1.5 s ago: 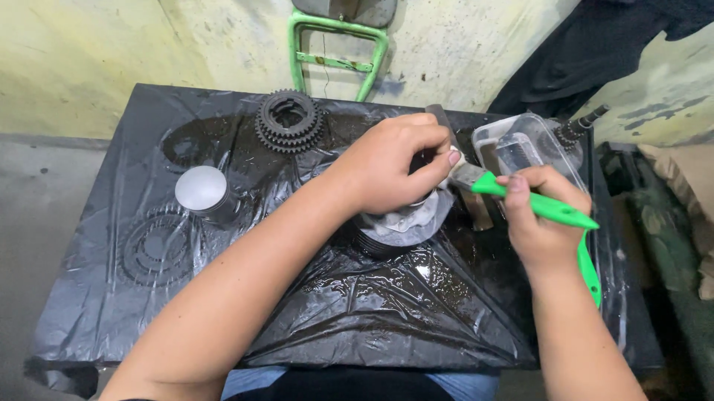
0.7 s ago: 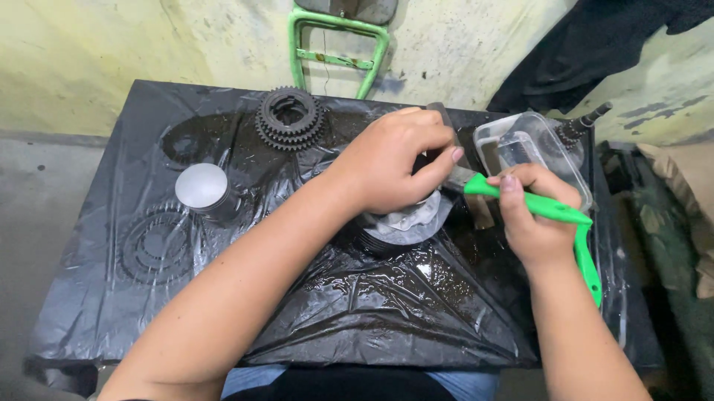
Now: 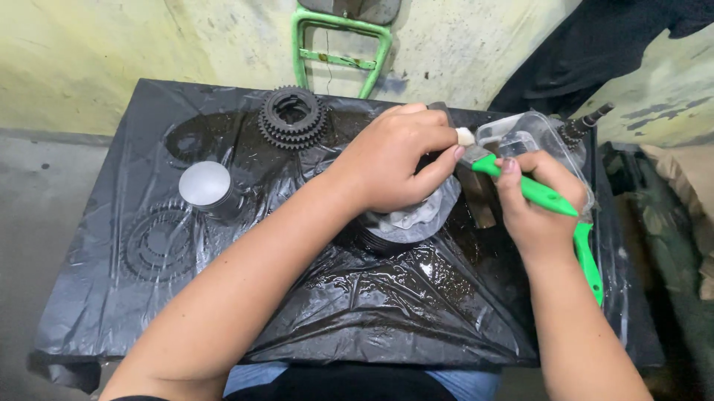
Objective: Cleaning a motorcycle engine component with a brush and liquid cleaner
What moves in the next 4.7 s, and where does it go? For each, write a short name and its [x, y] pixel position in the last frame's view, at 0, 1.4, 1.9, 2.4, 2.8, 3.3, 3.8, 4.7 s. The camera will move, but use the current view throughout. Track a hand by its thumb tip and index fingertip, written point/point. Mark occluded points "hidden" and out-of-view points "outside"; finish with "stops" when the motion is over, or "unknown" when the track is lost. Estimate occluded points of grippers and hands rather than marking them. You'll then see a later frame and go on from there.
left hand: [461, 153]/[438, 163] [462, 153]/[442, 163] [462, 154]/[439, 165] [460, 154]/[440, 165] [463, 154]/[453, 162] [461, 152]/[441, 163] stops

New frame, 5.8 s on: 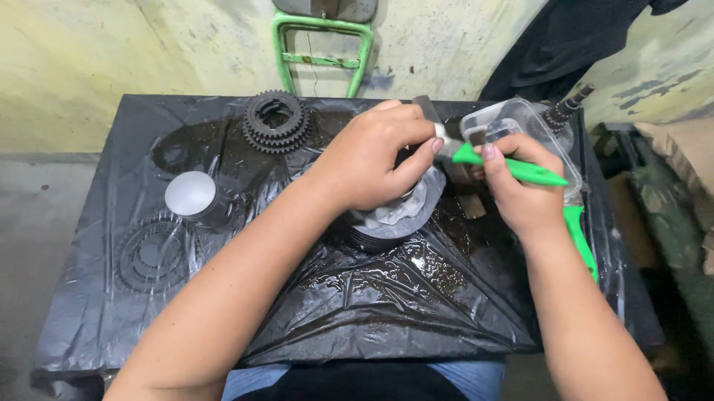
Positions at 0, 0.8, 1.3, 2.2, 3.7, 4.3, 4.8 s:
green-handled paintbrush with white bristles: [494, 163] [495, 161] [499, 164] [488, 167] [488, 165] [495, 168] [498, 178]
left hand: [439, 142]/[417, 158] [440, 141]/[418, 158] [440, 140]/[415, 158] [439, 145]/[421, 157] [439, 146]/[427, 155] [439, 148]/[434, 152] [438, 148]/[423, 158]
right hand: [490, 144]/[483, 159] [492, 144]/[486, 161] [493, 143]/[487, 162] [485, 154]/[480, 160] [487, 158]/[468, 162] [497, 157]/[475, 161] [506, 162]/[480, 173]

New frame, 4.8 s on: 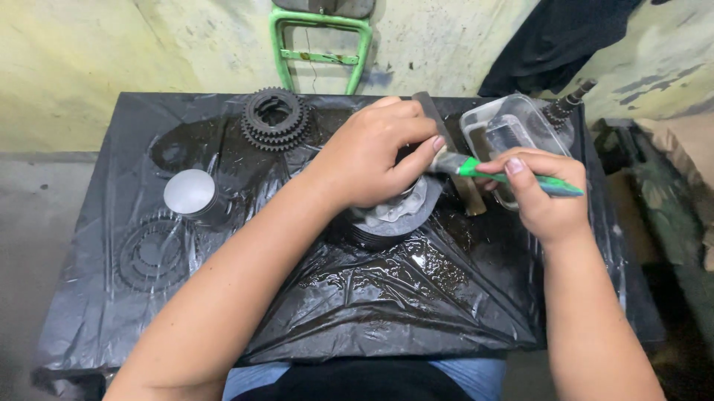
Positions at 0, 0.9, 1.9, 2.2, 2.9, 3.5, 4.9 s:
green-handled paintbrush with white bristles: [500, 175] [490, 168] [494, 175] [495, 171] [490, 172] [483, 184] [483, 182]
right hand: [507, 158]/[482, 170] [490, 161]/[471, 165] [502, 161]/[476, 169] [502, 156]/[477, 163] [489, 164]/[467, 168] [487, 178]/[461, 180] [489, 176]/[465, 180]

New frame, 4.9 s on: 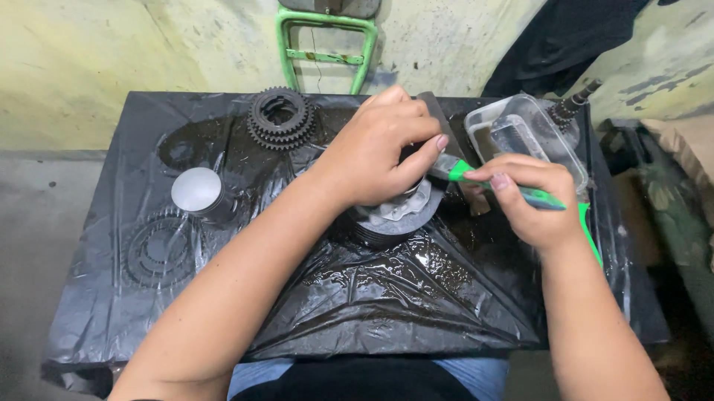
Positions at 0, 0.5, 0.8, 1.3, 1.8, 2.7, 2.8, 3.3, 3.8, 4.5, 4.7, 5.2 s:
green-handled paintbrush with white bristles: [486, 182] [485, 180] [488, 180] [480, 176] [492, 169] [482, 177] [494, 163] [492, 174] [488, 176] [485, 172] [490, 164] [488, 172]
left hand: [445, 142]/[420, 155] [444, 143]/[423, 156] [446, 143]/[424, 154] [444, 142]/[426, 155] [446, 142]/[426, 155] [446, 144]/[430, 155] [445, 144]/[425, 151] [445, 144]/[433, 154] [446, 144]/[440, 154] [445, 144]/[428, 154] [447, 144]/[432, 153] [443, 141]/[423, 156]
right hand: [492, 175]/[469, 179] [490, 175]/[468, 180] [494, 172]/[471, 176] [485, 172]/[461, 176] [488, 164]/[471, 166] [485, 172]/[461, 175] [493, 158]/[474, 160] [497, 166]/[474, 170] [494, 165]/[469, 169] [484, 166]/[464, 168] [487, 159]/[470, 160] [490, 166]/[468, 168]

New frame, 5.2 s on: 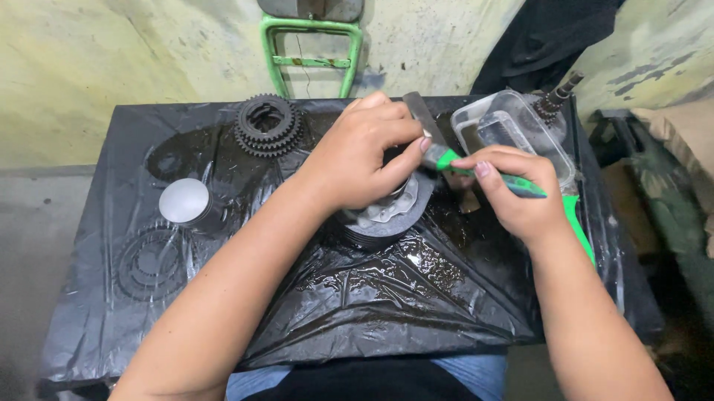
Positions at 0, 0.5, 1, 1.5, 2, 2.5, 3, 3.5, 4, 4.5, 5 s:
green-handled paintbrush with white bristles: [474, 170] [468, 174] [469, 176] [468, 177] [464, 181] [470, 169] [469, 163] [471, 163] [478, 175] [501, 141] [480, 155]
left hand: [426, 143]/[407, 157] [427, 145]/[412, 157] [425, 145]/[419, 155] [425, 144]/[424, 153] [428, 144]/[418, 157] [426, 144]/[409, 155] [427, 145]/[409, 156] [428, 145]/[411, 155] [427, 142]/[414, 156] [429, 145]/[419, 153] [428, 144]/[409, 155]
right hand: [475, 164]/[455, 167] [471, 166]/[448, 172] [469, 173]/[447, 176] [468, 173]/[447, 177] [461, 180]/[442, 179] [464, 171]/[448, 170] [463, 171]/[449, 163] [468, 165]/[452, 162] [480, 164]/[456, 173] [518, 137]/[501, 134] [490, 153]/[468, 152]

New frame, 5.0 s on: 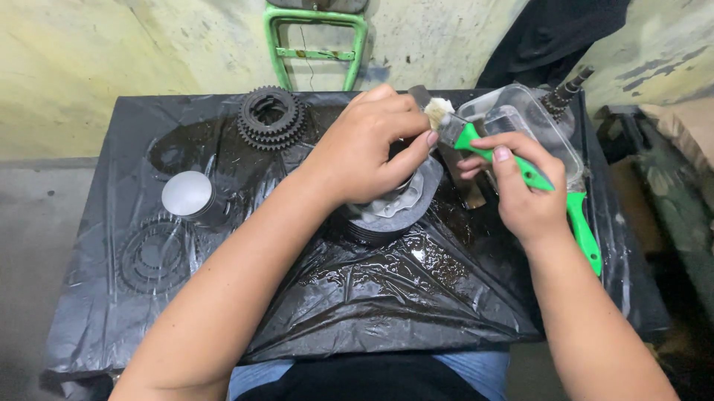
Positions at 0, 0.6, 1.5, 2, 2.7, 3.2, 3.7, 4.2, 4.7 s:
green-handled paintbrush with white bristles: [486, 149] [488, 156] [481, 171] [486, 157] [480, 170] [486, 159] [478, 168] [471, 166] [484, 153]
right hand: [497, 148]/[474, 146] [506, 149]/[478, 154] [509, 161]/[468, 163] [496, 152]/[474, 147] [496, 160]/[464, 163] [494, 153]/[471, 155] [491, 158]/[465, 164] [485, 156]/[458, 161] [496, 144]/[472, 151]

